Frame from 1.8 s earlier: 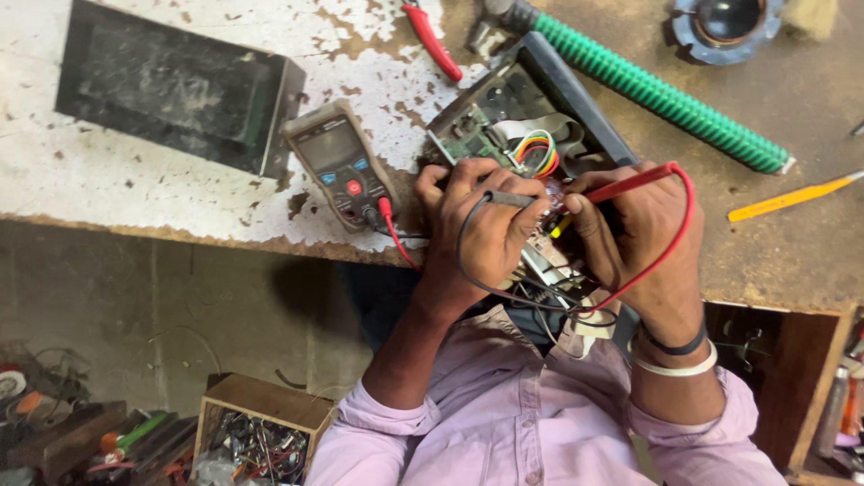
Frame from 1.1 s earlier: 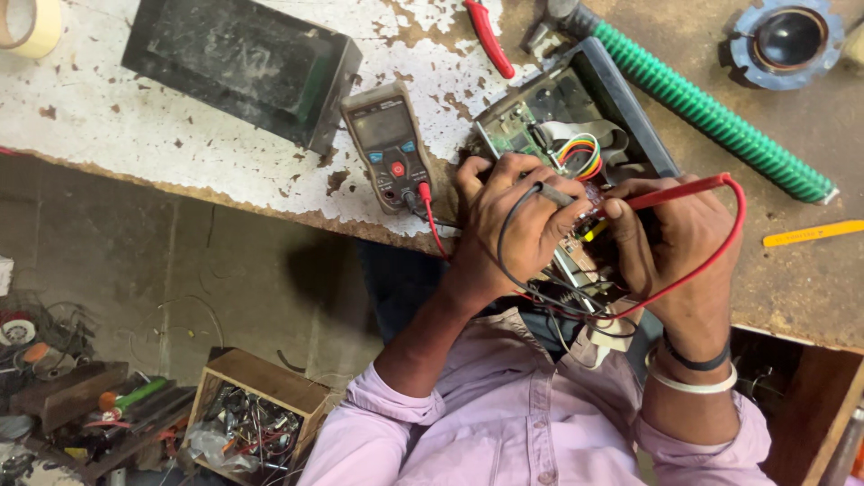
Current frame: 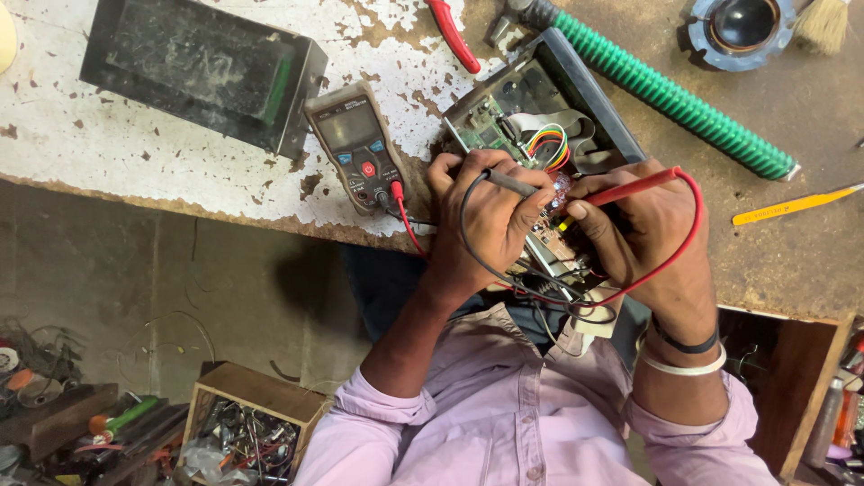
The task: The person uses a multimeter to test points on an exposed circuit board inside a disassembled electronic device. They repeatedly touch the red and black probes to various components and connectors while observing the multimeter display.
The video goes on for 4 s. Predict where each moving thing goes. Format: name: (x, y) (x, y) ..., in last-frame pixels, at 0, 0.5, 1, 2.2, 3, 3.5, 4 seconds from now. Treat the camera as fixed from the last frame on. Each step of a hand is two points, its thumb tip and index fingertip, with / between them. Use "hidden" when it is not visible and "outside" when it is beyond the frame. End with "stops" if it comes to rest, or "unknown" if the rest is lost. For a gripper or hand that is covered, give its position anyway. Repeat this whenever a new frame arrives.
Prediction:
red multimeter probe: (630, 188) (628, 185) (629, 186) (648, 180) (642, 185) (647, 186) (660, 182)
black multimeter probe: (513, 184) (529, 191) (536, 196) (527, 195) (536, 201) (540, 200) (544, 195)
left hand: (552, 192)/(542, 190) (558, 206)/(545, 194) (561, 208)/(545, 195) (560, 202)/(551, 191) (568, 203)/(557, 195) (576, 205)/(563, 192) (570, 206)/(566, 191)
right hand: (572, 206)/(577, 196) (569, 205)/(581, 196) (567, 206)/(582, 193) (584, 193)/(592, 192) (583, 196)/(596, 189) (589, 200)/(606, 189) (598, 193)/(601, 186)

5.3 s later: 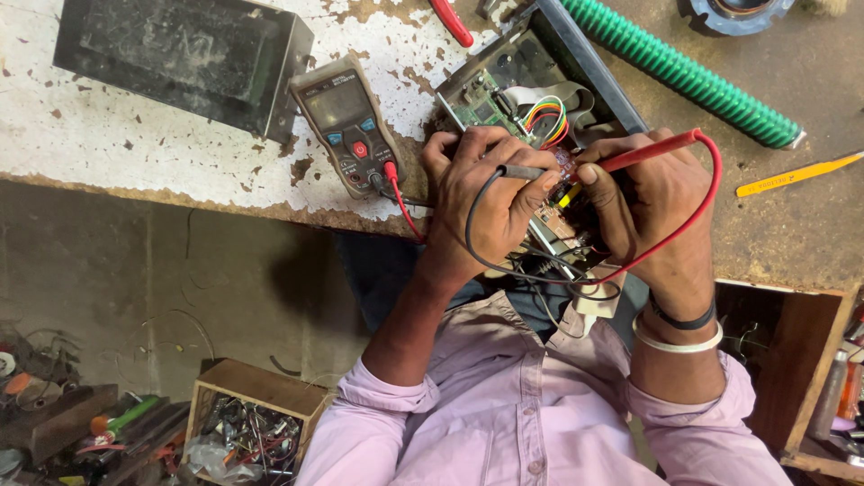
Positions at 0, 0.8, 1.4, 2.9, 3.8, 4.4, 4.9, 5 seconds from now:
red multimeter probe: (647, 151) (641, 163) (644, 164) (690, 223) (752, 240) (628, 237) (718, 257) (700, 274)
black multimeter probe: (524, 171) (525, 173) (526, 175) (443, 191) (447, 186) (441, 184) (446, 190) (449, 190)
open electronic device with circuit boards: (553, 130) (553, 130) (553, 130) (553, 130) (553, 130) (612, 138) (615, 173) (617, 175)
left hand: (557, 177)/(547, 172) (553, 182)/(549, 173) (552, 182)/(548, 171) (468, 168)/(447, 110) (474, 170)/(451, 113) (465, 170)/(455, 119) (488, 179)/(502, 167) (496, 180)/(508, 172)
right hand: (581, 169)/(593, 170) (581, 169)/(590, 172) (582, 173)/(590, 177) (652, 229)/(672, 206) (692, 232)/(731, 228) (604, 227)/(618, 227) (661, 264)/(689, 246) (624, 271)/(656, 251)

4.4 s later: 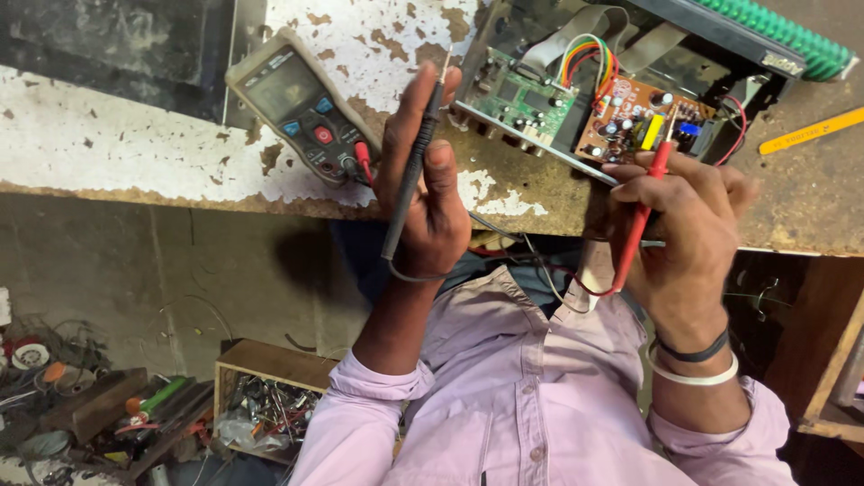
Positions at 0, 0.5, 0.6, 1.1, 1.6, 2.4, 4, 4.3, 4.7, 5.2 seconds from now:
red multimeter probe: (643, 209) (748, 235) (723, 260) (685, 252) (625, 257) (603, 257) (782, 185) stops
black multimeter probe: (414, 165) (421, 171) (424, 172) (425, 169) (443, 171) (467, 183) (458, 156) (461, 161) (461, 158) (469, 155)
open electronic device with circuit boards: (621, 92) (618, 146) (620, 147) (613, 154) (609, 153) (581, 153) (620, 145) (612, 150) (588, 152) (580, 158)
paintbrush with dark red handle: hidden hidden hidden hidden hidden hidden hidden hidden (640, 269) (615, 280)
left hand: (440, 148)/(426, 84) (467, 157)/(486, 138) (476, 158)/(493, 143) (481, 158)/(493, 148) (495, 157)/(507, 141) (523, 172)/(521, 152) (514, 144)/(519, 138) (517, 146)/(519, 142) (510, 143)/(512, 138) (510, 151)/(511, 144)
right hand: (616, 195)/(631, 196) (682, 240)/(716, 218) (635, 251)/(674, 228) (658, 296)/(645, 244) (577, 222)/(605, 203) (572, 238)/(572, 231) unknown

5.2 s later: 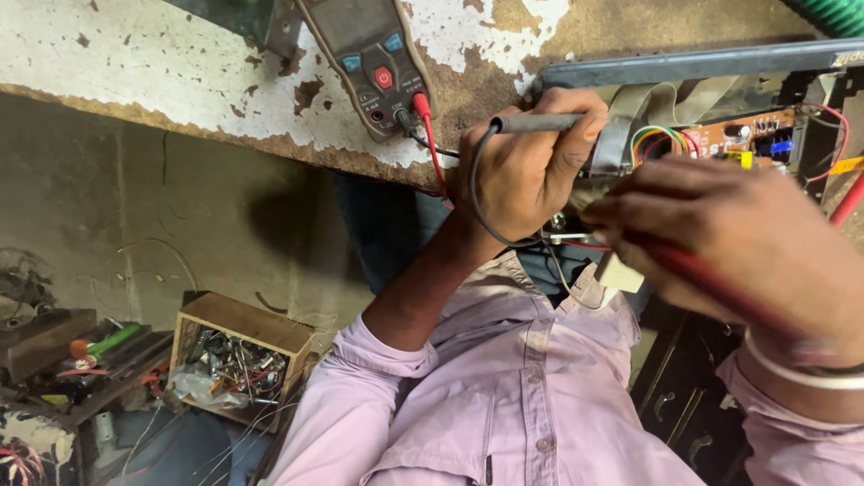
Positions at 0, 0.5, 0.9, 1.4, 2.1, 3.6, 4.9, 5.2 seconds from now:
paintbrush with dark red handle: (689, 270) (705, 265) (728, 236) (698, 255) (720, 253) (672, 231) (665, 288) (675, 285)
right hand: (593, 240)/(577, 200) (598, 241)/(589, 217) (600, 221)/(595, 190) (601, 221)/(599, 200) (608, 232)/(599, 204) (589, 245)/(577, 213) (588, 242)/(584, 218) (575, 228)/(576, 206)

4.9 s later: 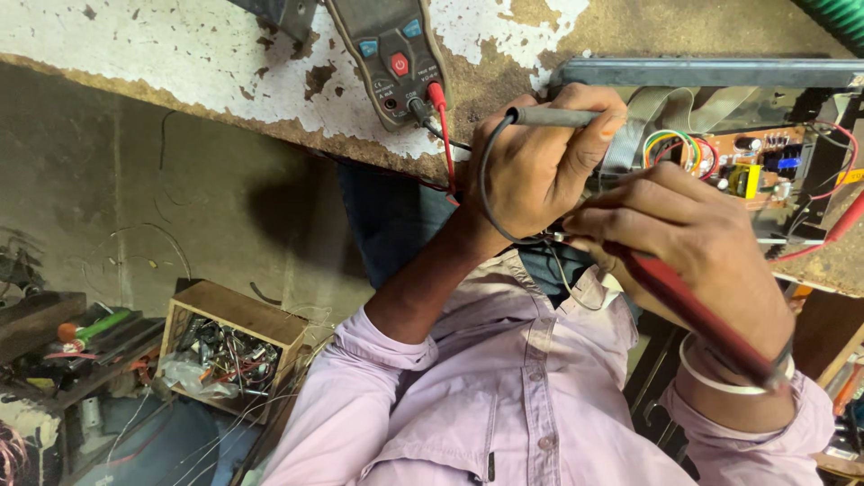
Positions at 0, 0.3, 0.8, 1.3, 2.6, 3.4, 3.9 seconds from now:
paintbrush with dark red handle: (671, 290) (683, 287) (688, 285) (728, 255) (743, 241) (738, 241) (766, 247)
right hand: (595, 242)/(593, 218) (584, 227)/(587, 204) (593, 246)/(595, 223) (587, 231)/(597, 208) (593, 221)/(605, 204) (606, 204)/(616, 184) (658, 241)/(655, 214)

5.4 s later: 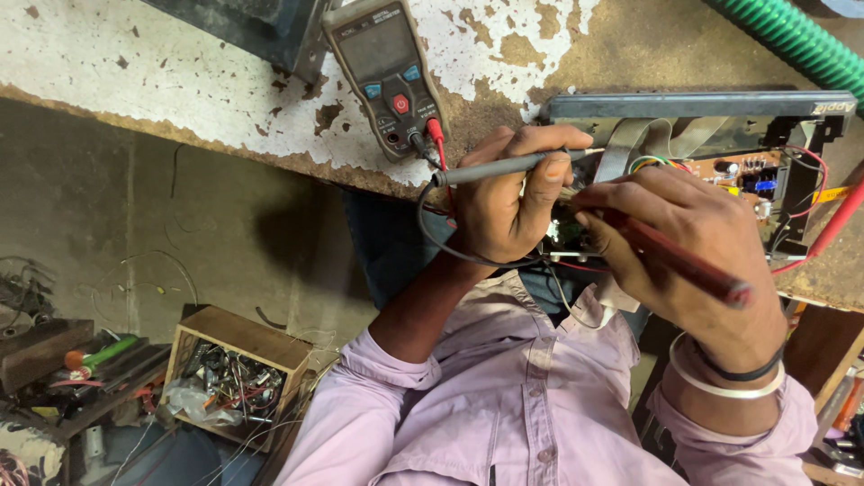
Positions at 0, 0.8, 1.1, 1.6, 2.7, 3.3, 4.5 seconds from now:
black multimeter probe: (510, 166) (489, 163) (489, 166) (493, 159) (487, 166) (500, 158) (513, 133)
open electronic device with circuit boards: (689, 165) (695, 156) (695, 160) (681, 173) (687, 180) (681, 187) (684, 186)
paintbrush with dark red handle: (655, 246) (665, 251) (653, 264) (647, 280) (695, 305) (591, 328) (638, 302)
left hand: (562, 159)/(579, 138) (534, 151)/(562, 134) (537, 149)/(562, 133) (541, 146)/(567, 130) (530, 148)/(556, 133) (552, 142)/(569, 131) (563, 124)/(576, 122)
right hand: (582, 225)/(584, 197) (590, 214)/(579, 182) (592, 205)/(577, 175) (586, 231)/(560, 205) (602, 250)/(602, 228) (563, 265)/(547, 235) (592, 263)/(583, 239)

